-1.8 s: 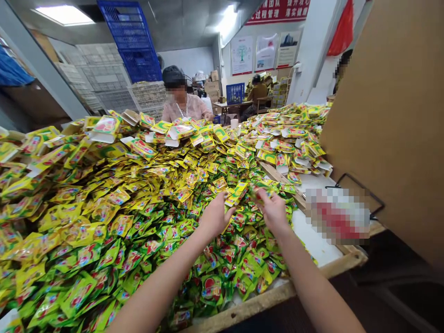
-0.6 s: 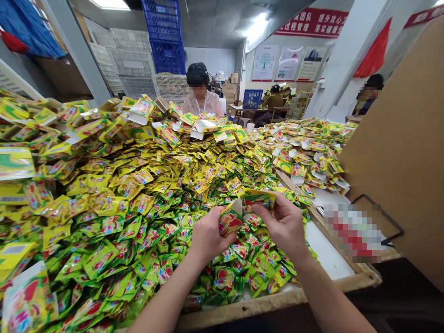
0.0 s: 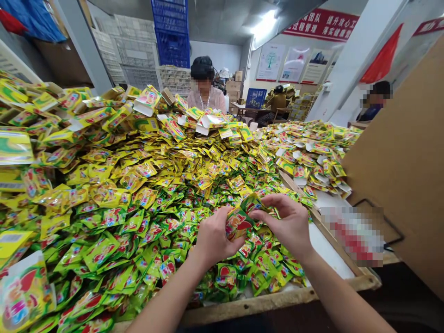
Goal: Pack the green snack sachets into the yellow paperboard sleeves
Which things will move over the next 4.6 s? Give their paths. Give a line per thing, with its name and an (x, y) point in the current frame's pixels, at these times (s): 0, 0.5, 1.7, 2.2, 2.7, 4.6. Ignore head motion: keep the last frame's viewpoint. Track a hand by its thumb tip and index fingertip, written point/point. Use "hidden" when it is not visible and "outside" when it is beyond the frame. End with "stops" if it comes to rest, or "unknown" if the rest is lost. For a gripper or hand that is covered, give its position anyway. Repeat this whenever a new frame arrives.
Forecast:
small stack of snack sachets: hidden hidden hidden (243, 184) (271, 188) (275, 191)
left hand: (241, 232)/(234, 212) (235, 231)/(231, 218) (245, 231)/(252, 227) unknown
right hand: (250, 210)/(258, 202) (226, 230)/(233, 235) (264, 168)/(265, 168) (239, 176)/(240, 175) (264, 188)/(268, 189) (273, 191)/(272, 194)

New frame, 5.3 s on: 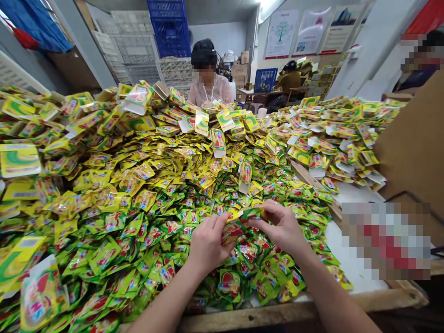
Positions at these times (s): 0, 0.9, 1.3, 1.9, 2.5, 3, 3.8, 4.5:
yellow paperboard sleeve: (232, 230) (232, 234) (237, 215) (231, 221) hidden hidden hidden hidden
yellow paperboard sleeve: (245, 176) (245, 176) (245, 176) (245, 176) (245, 176) (245, 176) (245, 176) (254, 197)
small stack of snack sachets: hidden hidden hidden hidden hidden hidden (252, 206) (299, 185)
left hand: (235, 236)/(231, 216) (235, 239)/(231, 218) (233, 225)/(222, 204) (225, 221)/(221, 215) (211, 210)/(199, 197) (217, 200)/(218, 195) (249, 207)/(244, 196) (248, 193)/(257, 189)
right hand: (248, 219)/(252, 220) (232, 232)/(235, 230) (241, 217)/(238, 220) (239, 223)/(244, 205) (282, 155)/(275, 162) (252, 182)/(252, 179) (260, 194)/(251, 202) (291, 184)/(290, 186)

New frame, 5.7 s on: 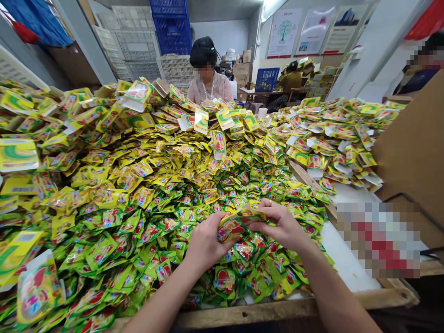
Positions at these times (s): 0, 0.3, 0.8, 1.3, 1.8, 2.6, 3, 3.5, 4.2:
yellow paperboard sleeve: (232, 227) (234, 225) (230, 227) (236, 216) (232, 224) hidden hidden hidden hidden
small stack of snack sachets: hidden hidden hidden hidden hidden hidden hidden (226, 223) (243, 208)
left hand: (234, 234)/(227, 217) (233, 233)/(228, 217) (233, 234)/(225, 216) (233, 230)/(218, 202) (221, 222)/(221, 212) (190, 203)/(173, 191) (198, 204)/(190, 193) (223, 226)/(227, 233) (192, 214)/(189, 210)
right hand: (248, 225)/(246, 223) (246, 224)/(242, 218) (243, 219)/(240, 222) (236, 219)/(232, 218) (243, 214)/(252, 195) unknown

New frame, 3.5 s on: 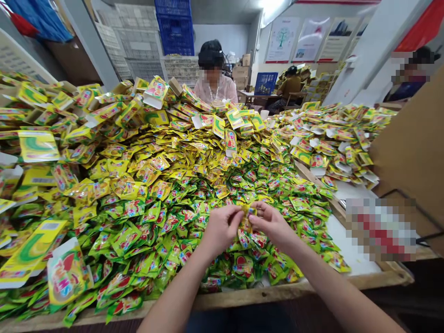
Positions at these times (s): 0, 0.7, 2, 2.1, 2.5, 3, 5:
yellow paperboard sleeve: (219, 126) (219, 126) (227, 121) (225, 121) (267, 187) (242, 199) hidden
small stack of snack sachets: (247, 211) (262, 197) (269, 200) (267, 201) (259, 207) (262, 219) hidden
left hand: (245, 214)/(248, 221) (208, 206)/(205, 203) (221, 138)/(226, 131) (218, 128)/(221, 127) (247, 180)/(247, 185) (249, 211)/(235, 199) (223, 189)/(215, 175)
right hand: (249, 218)/(249, 211) (258, 202)/(255, 199) (270, 192)/(269, 203) (268, 193)/(266, 203) (255, 212)/(247, 206) (263, 233)/(253, 227) unknown

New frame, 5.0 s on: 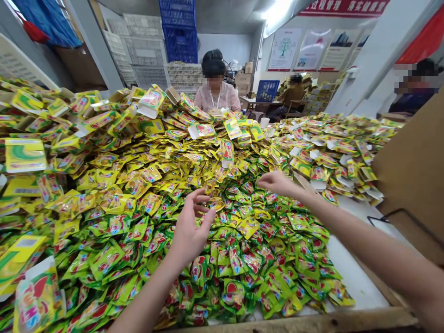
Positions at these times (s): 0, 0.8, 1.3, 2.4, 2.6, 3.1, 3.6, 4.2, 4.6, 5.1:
yellow paperboard sleeve: (227, 153) (227, 153) (227, 153) (245, 238) (242, 243) (235, 241) (241, 230) (349, 115) hidden hidden
small stack of snack sachets: hidden (264, 196) (273, 208) (264, 232) (257, 226) hidden hidden hidden hidden hidden
yellow paperboard sleeve: hidden hidden hidden hidden hidden hidden hidden hidden (275, 154) (268, 182)
left hand: (213, 209)/(206, 192) (232, 194)/(233, 197) (247, 190)/(249, 193) (240, 238)/(239, 223) (246, 248)/(238, 229) (241, 245)/(231, 226) (238, 231)/(230, 214) (202, 241)/(193, 216) (198, 246)/(199, 228) (233, 195)/(238, 191)

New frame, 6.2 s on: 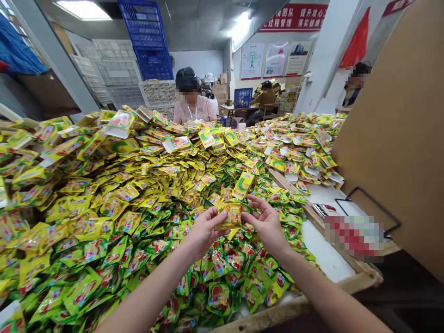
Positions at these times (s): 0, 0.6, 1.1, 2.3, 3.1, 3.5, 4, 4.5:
yellow paperboard sleeve: (243, 185) (243, 185) (253, 179) (218, 249) (207, 241) (204, 233) (223, 228) hidden
small stack of snack sachets: (230, 215) (254, 209) (267, 198) (233, 239) hidden hidden hidden hidden
left hand: (229, 212)/(225, 214) (232, 203)/(235, 203) (249, 185)/(257, 186) (219, 254)/(219, 229) (206, 256)/(210, 227) (210, 240)/(196, 218) (209, 238)/(200, 221) (208, 237)/(191, 216)
right hand: (242, 211)/(244, 200) (252, 209)/(254, 205) (268, 198)/(271, 199) (228, 248)/(225, 240) (202, 255)/(206, 251) (211, 230)/(210, 228) (230, 214)/(240, 199) unknown

